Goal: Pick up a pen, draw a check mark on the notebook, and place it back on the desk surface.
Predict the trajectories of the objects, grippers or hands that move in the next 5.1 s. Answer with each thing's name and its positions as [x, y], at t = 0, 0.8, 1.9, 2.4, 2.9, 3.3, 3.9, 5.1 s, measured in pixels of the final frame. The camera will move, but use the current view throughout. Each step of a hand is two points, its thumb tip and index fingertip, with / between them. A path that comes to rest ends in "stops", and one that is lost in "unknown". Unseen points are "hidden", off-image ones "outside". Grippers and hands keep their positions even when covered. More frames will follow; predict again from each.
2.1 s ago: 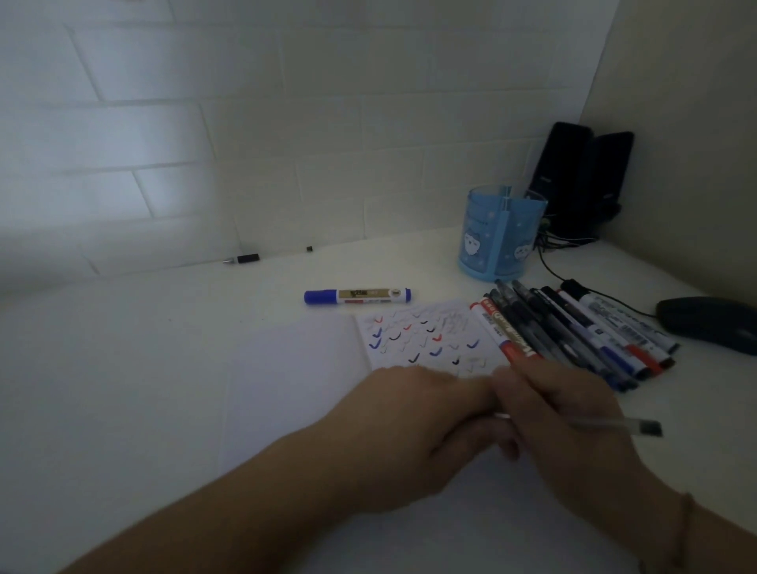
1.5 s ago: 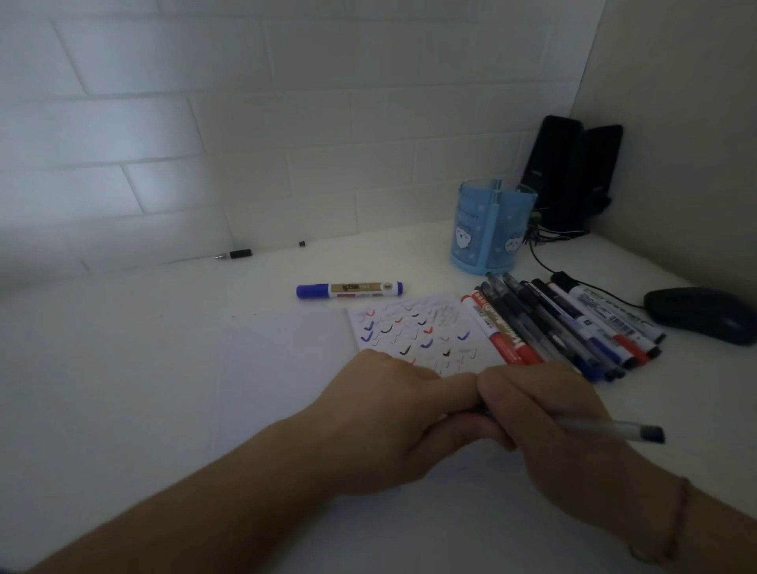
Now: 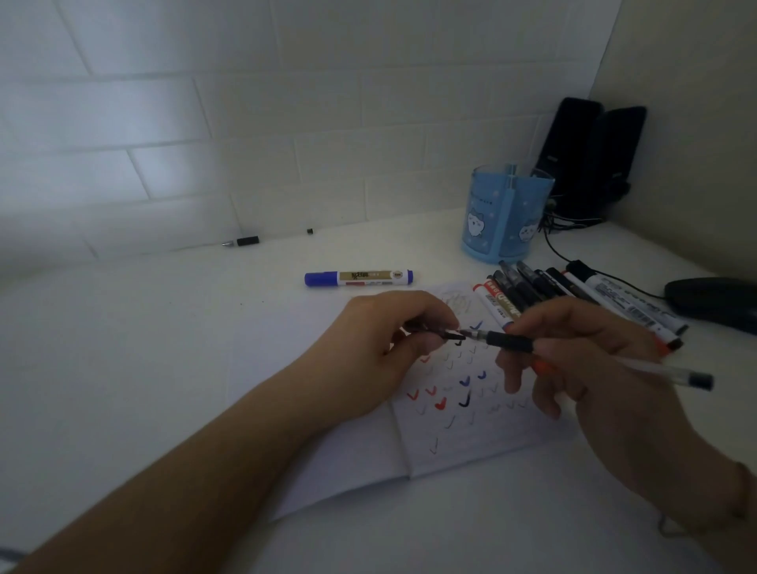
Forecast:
clear gel pen with black grip: [580, 355] [533, 370] hidden hidden hidden hidden hidden hidden
blue marker with gold label: [358, 278] [358, 278] [459, 262] [591, 426] [575, 376] [537, 389] [557, 381] [513, 342]
left hand: [434, 333]/[459, 324] [440, 339]/[475, 282] [410, 281]/[425, 288] [507, 409]/[491, 394] [402, 300]/[430, 282] [447, 338]/[440, 304] [437, 329]/[452, 323] [441, 297]/[459, 327]
right hand: [530, 354]/[510, 340] [466, 361]/[479, 355] [521, 317]/[537, 295] unknown

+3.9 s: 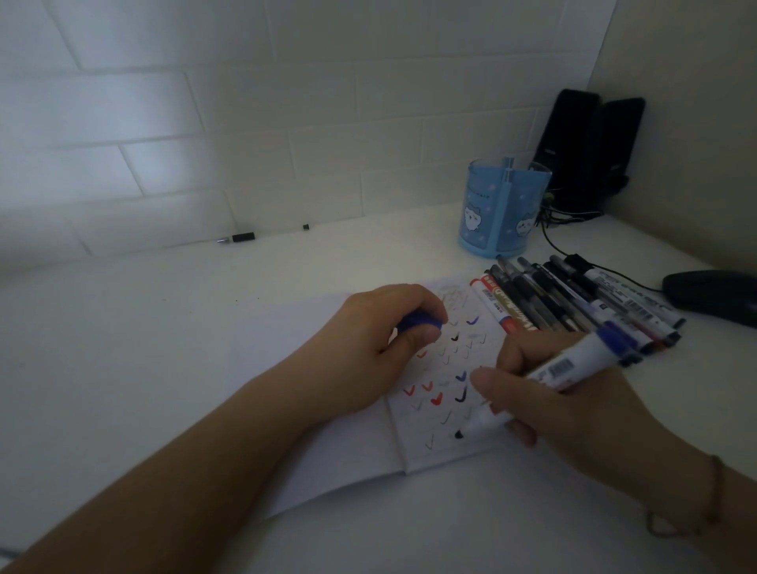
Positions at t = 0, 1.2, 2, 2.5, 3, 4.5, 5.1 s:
blue marker with gold label: [551, 375] [507, 336] [443, 293] [265, 373] outside hidden hidden
left hand: [433, 324]/[448, 318] [435, 292]/[455, 322] [398, 264]/[401, 280] [199, 398]/[212, 348] outside outside [232, 238]/[235, 234]
right hand: [481, 381]/[503, 406] [523, 334]/[477, 307] [506, 314]/[497, 281] [363, 379]/[355, 355] outside outside [361, 217]/[356, 218]

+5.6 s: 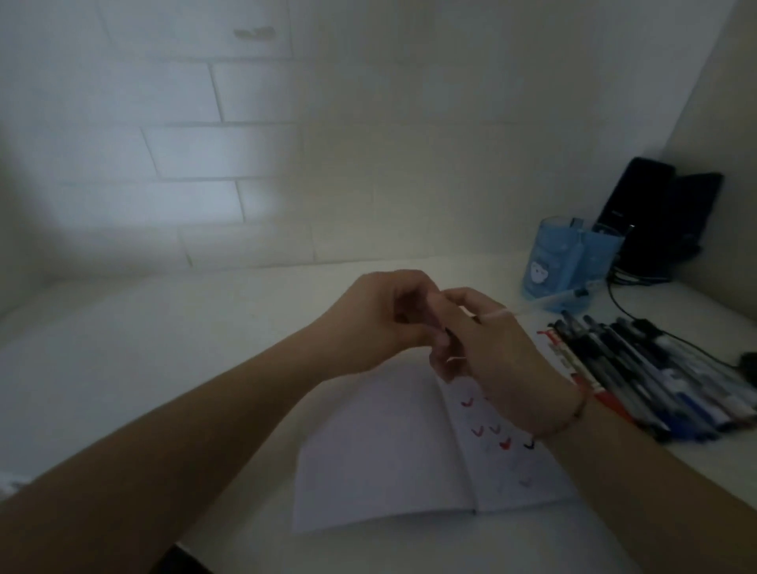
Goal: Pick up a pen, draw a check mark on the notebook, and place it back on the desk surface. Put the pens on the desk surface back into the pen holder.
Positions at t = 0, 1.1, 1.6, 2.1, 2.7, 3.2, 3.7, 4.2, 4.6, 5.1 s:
clear gel pen with black grip: [520, 308] [627, 433] [633, 447] outside outside hidden hidden hidden hidden hidden
white and blue notebook: [447, 426] [447, 426] [447, 426] [447, 426] [447, 426] [447, 426] [447, 426] [434, 418] [535, 424] [504, 408]
left hand: [444, 343]/[440, 317] [473, 388]/[474, 367] [535, 445]/[540, 400] outside outside outside [1, 464]/[26, 435] [364, 318]/[334, 333] [477, 286]/[477, 316] [489, 482]/[492, 388]
right hand: [429, 295]/[422, 305] [532, 441]/[591, 466] [534, 448]/[524, 439] unknown

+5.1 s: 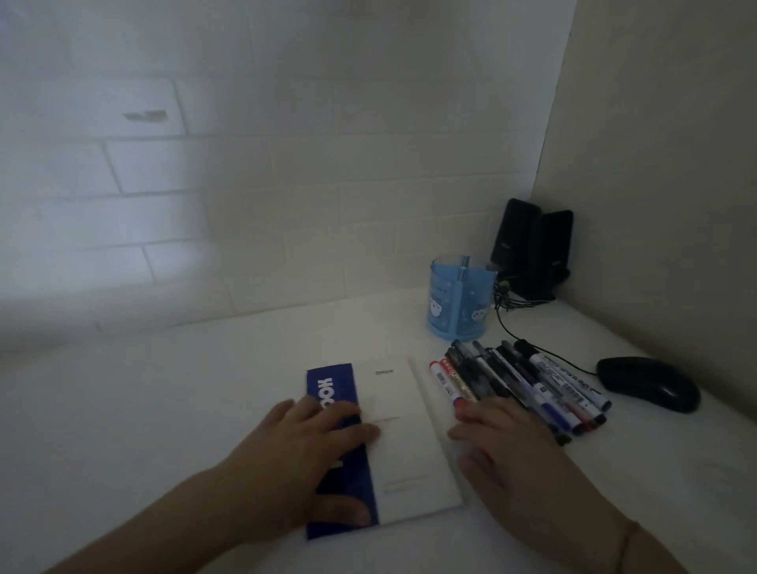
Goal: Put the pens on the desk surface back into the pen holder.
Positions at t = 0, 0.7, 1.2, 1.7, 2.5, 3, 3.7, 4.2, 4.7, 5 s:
white and blue notebook: [381, 444] [219, 359] [188, 367] stops
blue pen holder: [460, 298] [460, 298] [461, 300] [318, 388] [340, 425] [345, 427] stops
red marker with red and white barrel: [450, 389] [450, 389] [450, 389] [450, 389] [409, 415] [424, 359] [327, 365] [296, 332] stops
red marker with gold label: [460, 383] [460, 383] [460, 383] [460, 383] [460, 383] [460, 383] [460, 383] [425, 454] [408, 335] [350, 360]
left hand: [372, 516]/[384, 423] [193, 369]/[202, 338] [325, 364]/[314, 339] [262, 300]/[289, 313] [310, 364]/[357, 353] [312, 365]/[358, 351] [320, 366]/[355, 347] [315, 372]/[359, 346] [317, 372]/[359, 348] [323, 368]/[358, 350]
right hand: [462, 458]/[448, 439] [444, 449]/[437, 409] [433, 302]/[462, 290] [297, 431]/[336, 389] [399, 409]/[416, 408] [420, 345]/[422, 340] [314, 346]/[328, 331] [386, 444]/[420, 431] [412, 320]/[430, 301] [348, 366]/[350, 305]

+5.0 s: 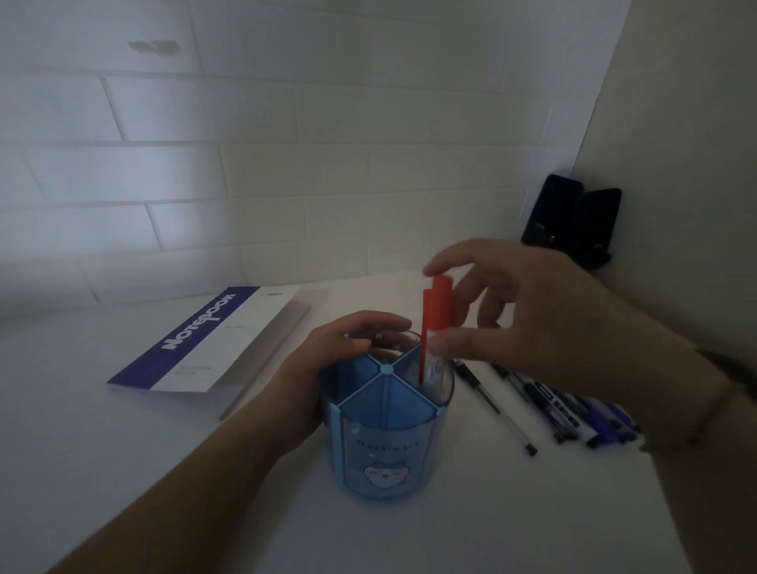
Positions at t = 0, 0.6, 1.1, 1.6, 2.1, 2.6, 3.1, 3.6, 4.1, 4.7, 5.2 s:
red marker with gold label: [436, 341] [393, 338] stops
blue marker with gold label: [595, 423] [595, 423] [578, 406] [508, 318] [453, 371] stops
slim white marker with blue cap: [589, 382] [589, 382] [589, 382] [589, 382] [589, 382] [580, 382] [576, 356] [489, 334] [420, 374] stops
slim white marker with red cap: [635, 392] [635, 392] [635, 392] [635, 392] [635, 392] [635, 392] [635, 392] [635, 392] [635, 392] [597, 313] [479, 290]
left hand: [372, 350]/[407, 330] [380, 344]/[414, 318] [366, 348]/[401, 325] [358, 296]/[384, 295] [386, 360]/[404, 325] [400, 366]/[412, 325] [394, 343]/[394, 318] [376, 334]/[397, 315] [346, 307]/[374, 308] [365, 337]/[383, 325] [403, 355]/[385, 336]
right hand: [423, 348]/[417, 275] [569, 383]/[568, 379] [534, 385]/[561, 379] [517, 317]/[497, 257] [577, 277]/[567, 269] [569, 381]/[584, 375] [554, 338]/[576, 360] [495, 351]/[479, 286] [607, 335]/[606, 338] [574, 297]/[579, 317] [485, 293]/[473, 244]

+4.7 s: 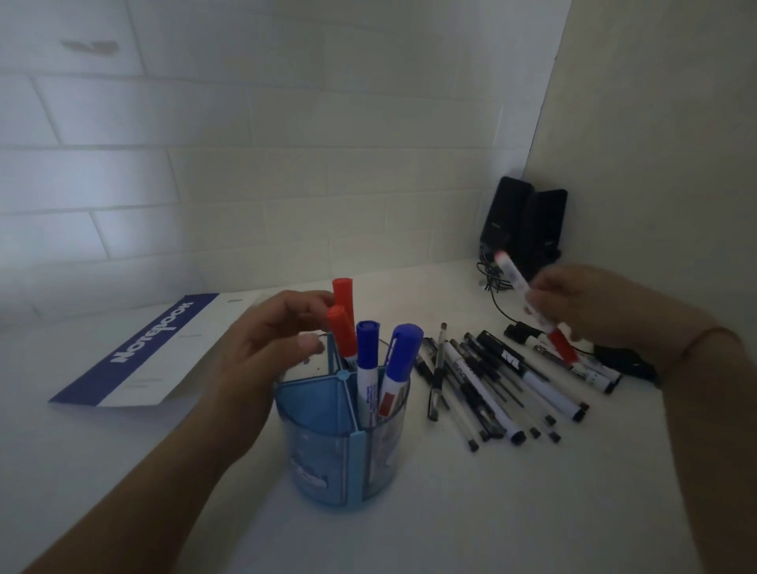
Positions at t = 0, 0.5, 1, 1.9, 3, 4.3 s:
slim white marker with red cap: [536, 307] [405, 289] [378, 321] stops
slim white marker with black cap: [562, 360] [562, 360] [562, 360] [558, 371] [393, 365] [393, 365]
white marker with black cap: [580, 357] [580, 357] [580, 357] [580, 357] [580, 357] [368, 379]
left hand: [316, 339]/[335, 327] [356, 356]/[338, 338] [353, 360]/[327, 263] [336, 350]/[350, 310] [351, 379]/[350, 296] [331, 353]/[348, 301]
right hand: [522, 293]/[528, 311] [430, 291]/[419, 245] [449, 238]/[431, 212] [523, 349]/[548, 360] [514, 303]/[513, 299] [367, 372]/[379, 353]

